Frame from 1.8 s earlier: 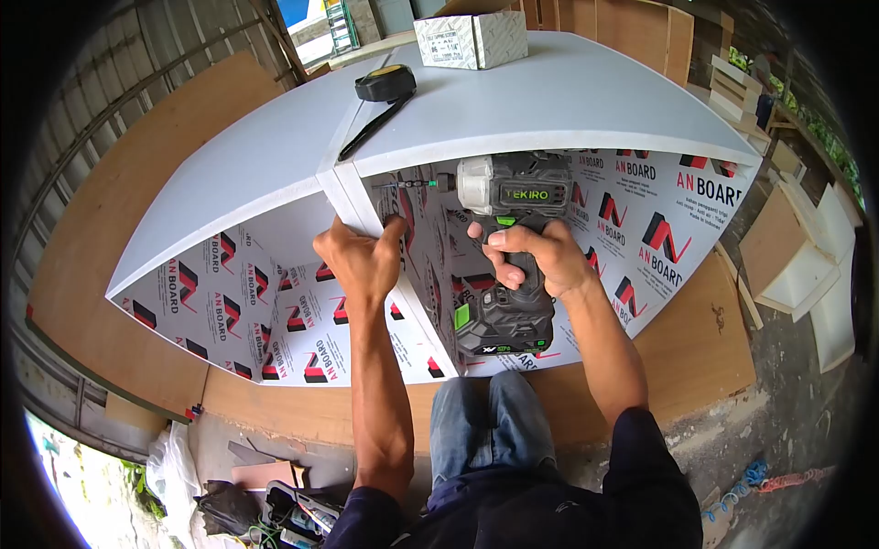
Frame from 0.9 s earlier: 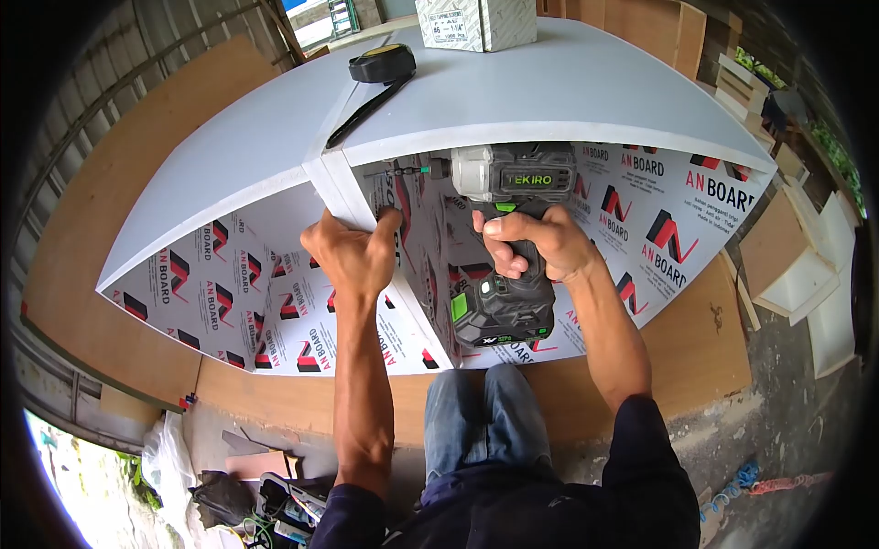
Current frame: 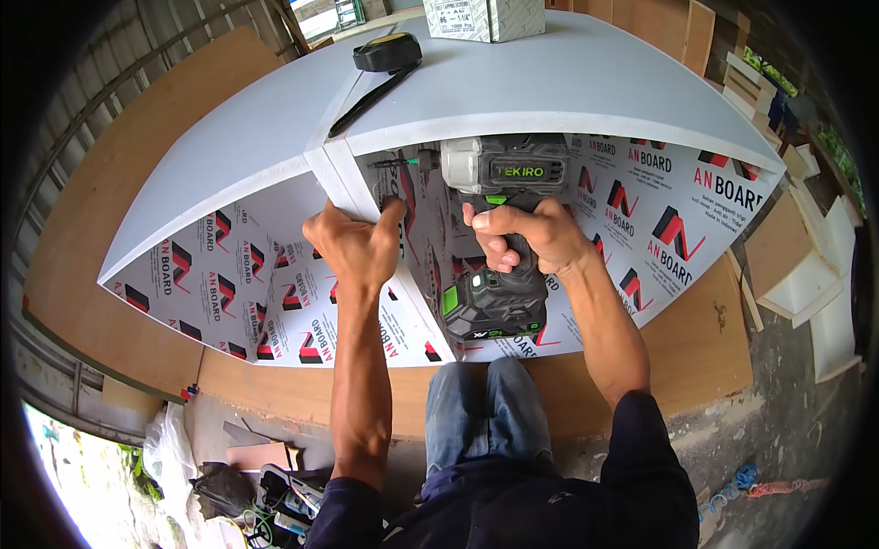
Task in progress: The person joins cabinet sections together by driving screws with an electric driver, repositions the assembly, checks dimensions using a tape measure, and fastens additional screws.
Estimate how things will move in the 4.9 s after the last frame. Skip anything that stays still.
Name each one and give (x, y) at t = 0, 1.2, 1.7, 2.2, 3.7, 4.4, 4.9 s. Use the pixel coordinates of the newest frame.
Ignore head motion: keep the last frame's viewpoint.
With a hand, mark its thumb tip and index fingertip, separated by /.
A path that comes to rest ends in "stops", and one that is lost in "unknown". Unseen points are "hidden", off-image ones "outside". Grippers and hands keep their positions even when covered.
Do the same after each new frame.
grey and green cordless impact driver: (511, 209) (505, 208) (503, 209) (521, 236) hidden (654, 73) hidden
left hand: (389, 202)/(376, 203) (394, 201)/(378, 201) (393, 202)/(379, 200) (391, 196)/(350, 165) (449, 358)/(438, 341) (449, 362)/(442, 342) (390, 275)/(344, 227)
right hand: (481, 222)/(473, 223) (477, 221)/(462, 221) (475, 223)/(463, 219) (497, 247)/(482, 226) outside outside (751, 189)/(746, 171)

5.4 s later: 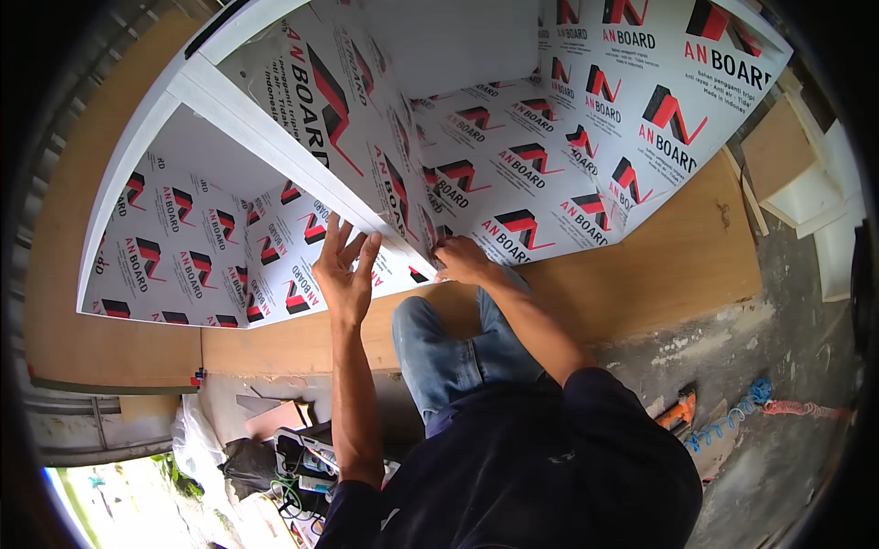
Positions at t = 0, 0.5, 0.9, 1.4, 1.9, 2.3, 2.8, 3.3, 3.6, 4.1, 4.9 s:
left hand: (379, 235)/(338, 209) (369, 328)/(354, 320) (370, 347)/(358, 341) (384, 340)/(371, 333) (386, 340)/(374, 331) (390, 338)/(378, 329) (384, 329)/(371, 320) (349, 274)/(336, 258) (395, 242)/(412, 212) (383, 207)/(380, 216) (382, 195)/(383, 192)
right hand: (436, 275)/(437, 256) (441, 270)/(442, 267) (444, 260)/(442, 260) (436, 271)/(441, 256) (433, 256)/(435, 254) (431, 262)/(430, 260) (462, 218)/(462, 216) (434, 260)/(428, 260) (428, 244)/(425, 239) (427, 255)/(427, 252) (414, 246)/(417, 236)

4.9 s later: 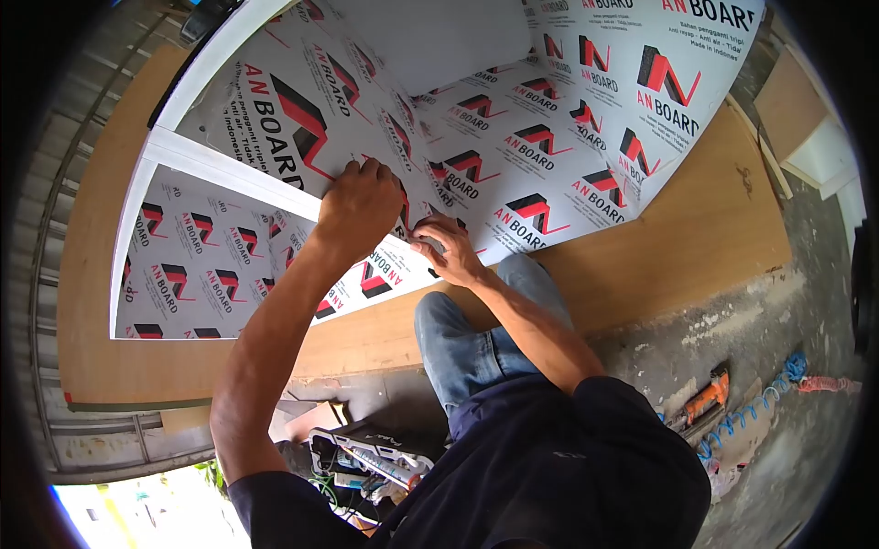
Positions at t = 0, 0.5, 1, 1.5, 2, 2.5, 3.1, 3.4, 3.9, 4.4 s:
printed protective plastic film: (349, 140) (349, 139) (353, 147) (348, 145) (349, 132) (366, 130) (342, 148) (342, 144) (337, 141) (332, 121)
left hand: (370, 201)/(371, 198) (371, 200)/(372, 197) (383, 223)/(384, 222) (380, 210)/(385, 196) (365, 201)/(362, 203) (347, 175)/(351, 172) (233, 149)/(233, 137) (271, 184)/(275, 169) (228, 172)/(237, 144) (112, 176)/(115, 147)
right hand: (416, 245)/(418, 235) (420, 233)/(420, 232) (405, 235)/(409, 227) (407, 214)/(406, 220) (392, 215)/(393, 206) (380, 190)/(381, 197) (357, 200)/(362, 201) (362, 166)/(362, 176) (325, 191)/(333, 187) (335, 140)/(334, 151)

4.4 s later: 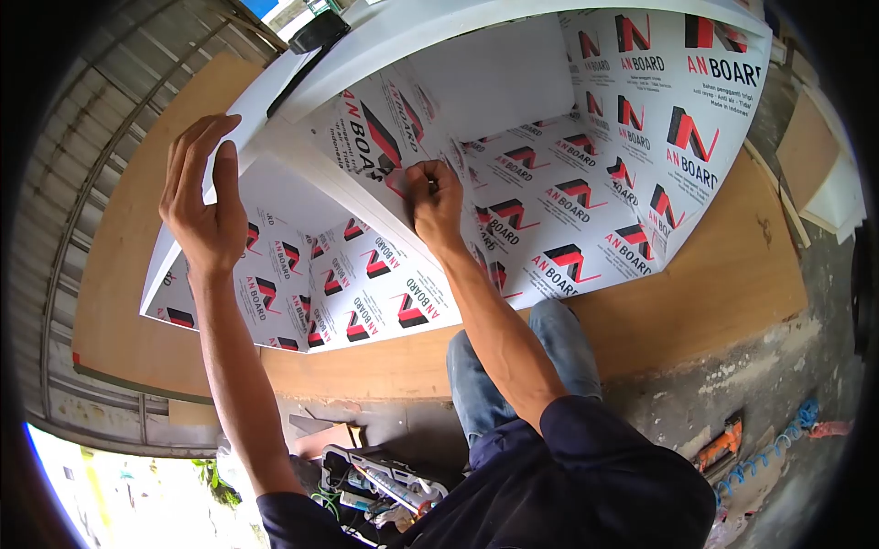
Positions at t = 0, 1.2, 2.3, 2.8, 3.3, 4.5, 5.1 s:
printed protective plastic film: (401, 154) (377, 120) (389, 157) (402, 162) (403, 166) (420, 168) (423, 178)
left hand: (224, 144)/(236, 118) (256, 148)/(259, 125) (257, 151)/(261, 123) stops
right hand: (410, 170)/(408, 180) (365, 135)/(371, 146) (431, 145)/(433, 180) (448, 188)/(450, 221) (478, 223)/(465, 245) (504, 236)/(494, 262) (539, 205)/(535, 232)

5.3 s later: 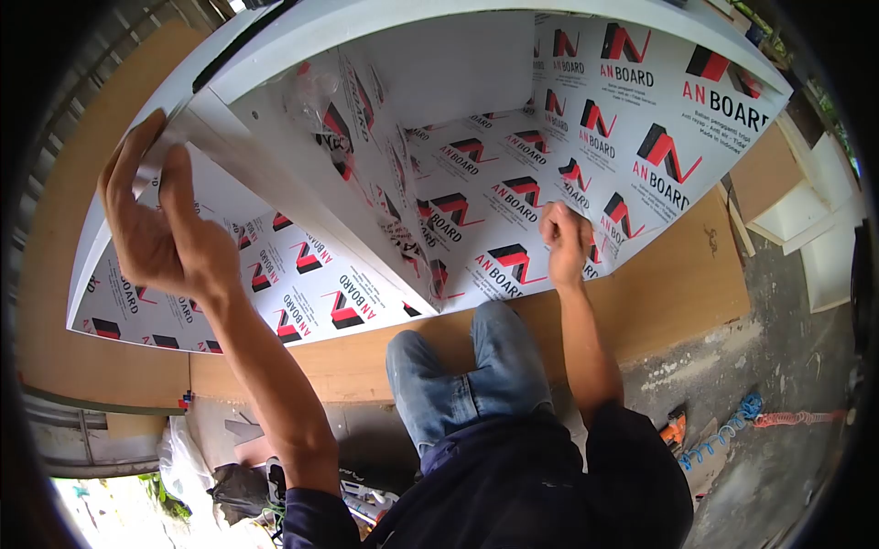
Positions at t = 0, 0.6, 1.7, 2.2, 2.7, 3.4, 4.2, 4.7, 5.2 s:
grey and green cordless impact driver: outside outside hidden hidden hidden (625, 333) (555, 333) (541, 350) (534, 356)
small dark screw: hidden hidden hidden hidden hidden (403, 345) (446, 308) (451, 325) (446, 322)
left hand: (173, 143)/(169, 105) outside outside unknown

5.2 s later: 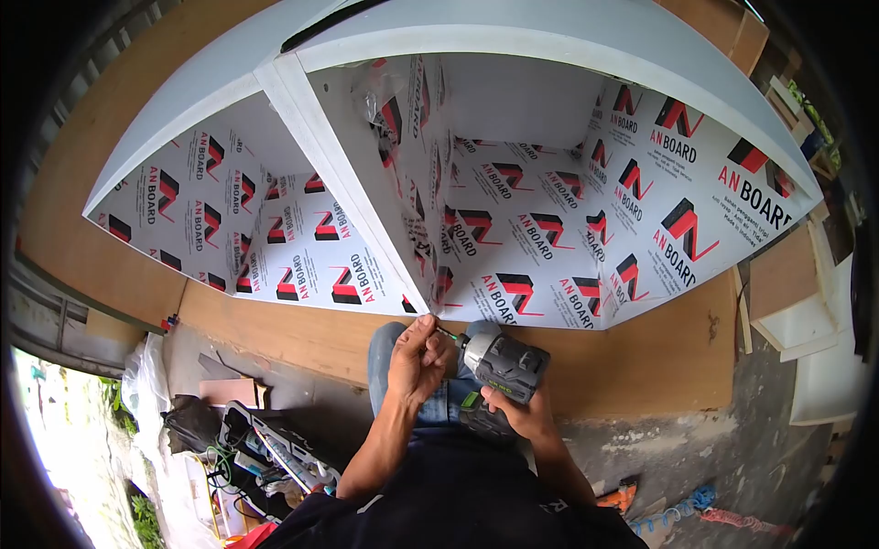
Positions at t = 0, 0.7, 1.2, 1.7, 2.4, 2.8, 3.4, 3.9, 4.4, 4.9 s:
grey and green cordless impact driver: (503, 383) (500, 389) (500, 391) (512, 335) (515, 240) (516, 228) (515, 216) stops
small dark screw: (431, 324) (425, 327) (431, 330) (429, 275) (400, 193) (395, 182) (389, 175) stops
left hand: (425, 319)/(434, 323) (433, 326)/(433, 332) (437, 331)/(446, 336) (434, 276)/(454, 274) (404, 196)/(427, 186) (400, 184)/(424, 172) (399, 177)/(424, 165) stops
right hand: (484, 392)/(489, 368) (483, 395)/(488, 374) (482, 397)/(488, 379) (494, 342)/(492, 325) (493, 251)/(483, 232) (495, 240)/(484, 219) (497, 228)/(483, 206) stops

